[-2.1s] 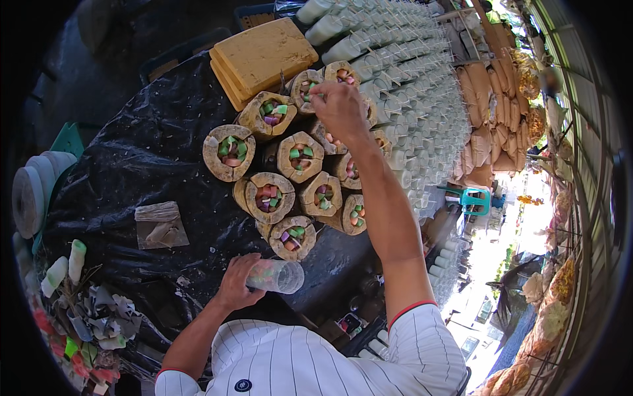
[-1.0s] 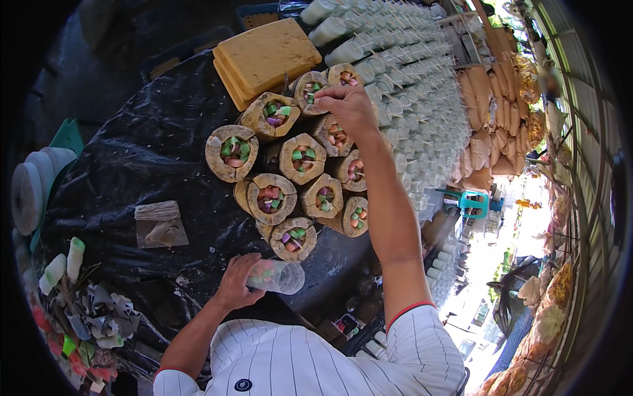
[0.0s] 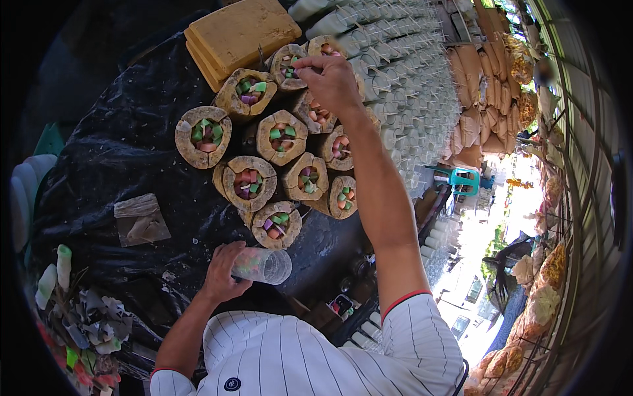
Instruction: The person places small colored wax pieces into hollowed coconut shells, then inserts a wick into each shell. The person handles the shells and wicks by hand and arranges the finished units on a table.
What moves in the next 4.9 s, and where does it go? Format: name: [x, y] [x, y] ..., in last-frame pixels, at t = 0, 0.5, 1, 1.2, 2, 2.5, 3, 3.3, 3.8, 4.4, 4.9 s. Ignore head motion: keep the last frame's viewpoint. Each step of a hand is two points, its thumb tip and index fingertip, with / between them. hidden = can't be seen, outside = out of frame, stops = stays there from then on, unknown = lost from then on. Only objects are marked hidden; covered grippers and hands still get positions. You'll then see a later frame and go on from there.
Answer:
clear plastic cup of colored wax pieces: [261, 265] [262, 265] [263, 266] [263, 266] [249, 270] [235, 253] [223, 235] [222, 235] [222, 235] [222, 235] [212, 234]
left hand: [247, 277]/[243, 247] [248, 278]/[244, 247] [248, 278]/[244, 247] [249, 279]/[245, 247] [247, 271]/[233, 244] [233, 255]/[217, 230] [222, 238]/[200, 212] [201, 247]/[188, 216] [206, 243]/[190, 218] [212, 243]/[188, 219] [216, 244]/[185, 218]
right hand: [300, 72]/[297, 69] [298, 70]/[299, 63] [271, 91]/[270, 79] [263, 90]/[264, 78] [268, 92]/[268, 81] [261, 95]/[263, 79] [271, 100]/[268, 93] [276, 101]/[271, 93] [270, 77]/[270, 73] [225, 144]/[217, 126] [306, 142]/[295, 135]

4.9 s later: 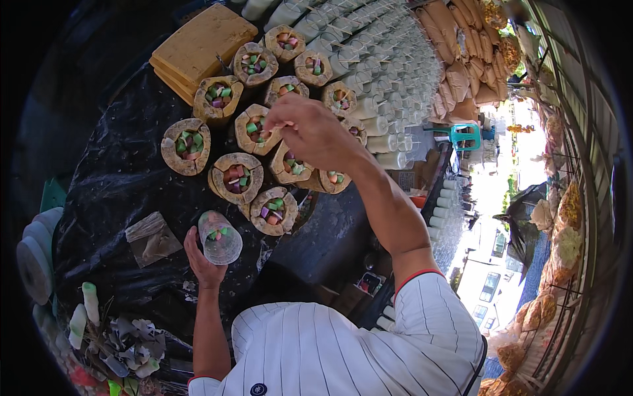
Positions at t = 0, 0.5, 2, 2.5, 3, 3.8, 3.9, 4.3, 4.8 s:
clear plastic cup of colored wax pieces: [220, 238] [209, 238] [201, 235] [202, 234] [201, 234] [204, 230] stops
right hand: [282, 130]/[270, 126] [347, 133]/[347, 130] [343, 124]/[333, 113] [340, 126]/[333, 115] [320, 194]/[332, 181] [315, 200]/[326, 185] [301, 217]/[310, 203] [269, 241]/[272, 221] [262, 237]/[268, 218]

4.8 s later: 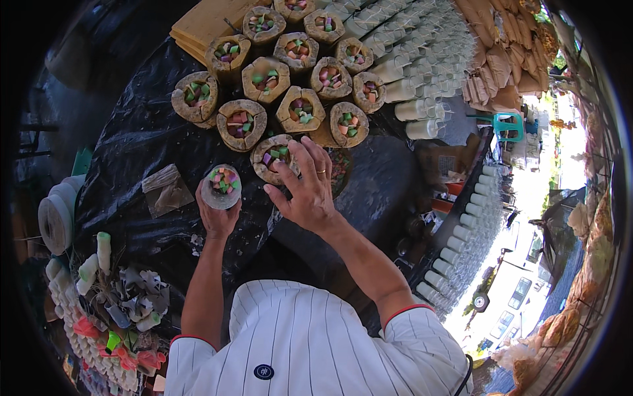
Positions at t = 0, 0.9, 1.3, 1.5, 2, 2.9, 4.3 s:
clear plastic cup of colored wax pieces: [221, 187] [226, 188] [243, 208] [247, 218] [244, 224] [228, 216] [203, 170]
left hand: [237, 196]/[214, 176] [239, 206]/[212, 176] [226, 238]/[224, 201] [221, 241]/[232, 209] [220, 245]/[231, 215] [213, 229]/[211, 195] [133, 132]/[116, 124]
right hand: [269, 189]/[276, 169] [267, 216]/[263, 204] [274, 203]/[260, 197] [266, 210]/[255, 202] [257, 222]/[252, 216] [262, 215]/[253, 208] [318, 113]/[319, 106]

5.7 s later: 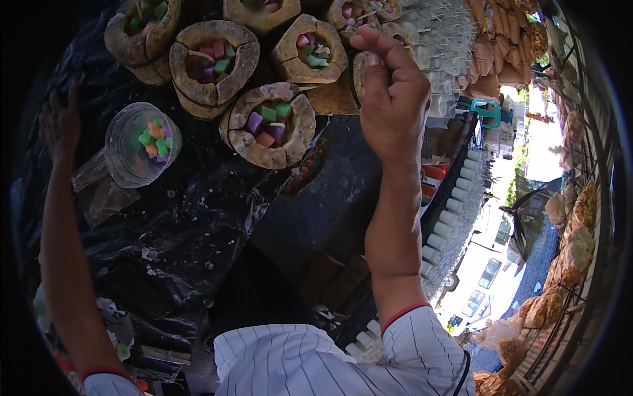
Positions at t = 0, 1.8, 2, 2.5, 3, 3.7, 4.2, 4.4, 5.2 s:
small peach wax piece: hidden hidden hidden hidden hidden [337, 61] [379, 41] [377, 24] [362, 24]
left hand: [66, 102]/[65, 85] [77, 92]/[54, 93] stops
right hand: [370, 55]/[358, 41] [350, 60]/[347, 47] [346, 73]/[351, 70] [337, 75]/[338, 64] [348, 56]/[350, 51] [339, 68]/[339, 54] [375, 46]/[375, 37] [384, 29]/[378, 17] [386, 32]/[374, 21]

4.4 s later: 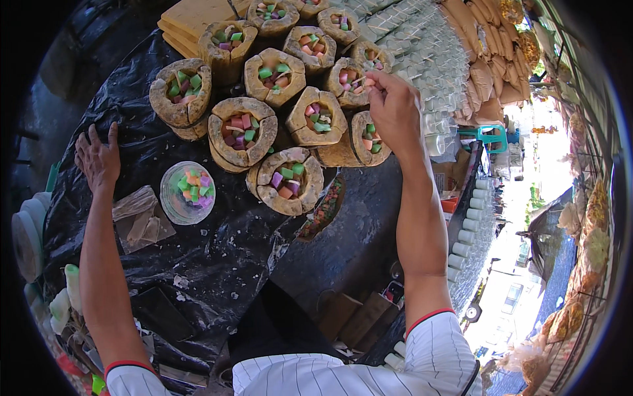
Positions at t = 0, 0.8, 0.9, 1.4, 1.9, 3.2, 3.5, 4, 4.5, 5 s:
right hand: [375, 87]/[370, 75] [378, 88]/[367, 79] [381, 88]/[374, 79] [384, 140]/[384, 132] [370, 141]/[376, 131] [367, 152]/[378, 134] [360, 159]/[379, 132] [391, 128]/[402, 116] [403, 116]/[396, 104] [408, 91]/[403, 81]

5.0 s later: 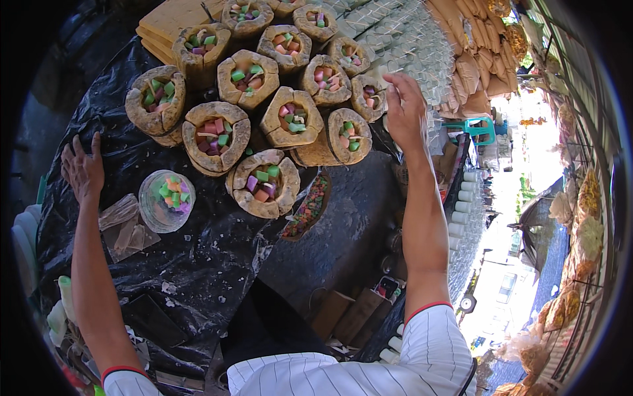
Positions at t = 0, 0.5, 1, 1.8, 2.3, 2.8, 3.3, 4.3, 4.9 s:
right hand: [390, 87]/[384, 76] [370, 70]/[359, 62] [362, 100]/[363, 87] [282, 164]/[279, 150] [278, 162]/[275, 150] [282, 162]/[277, 148] [281, 162]/[277, 149] [268, 166]/[263, 155] [265, 164]/[264, 155]

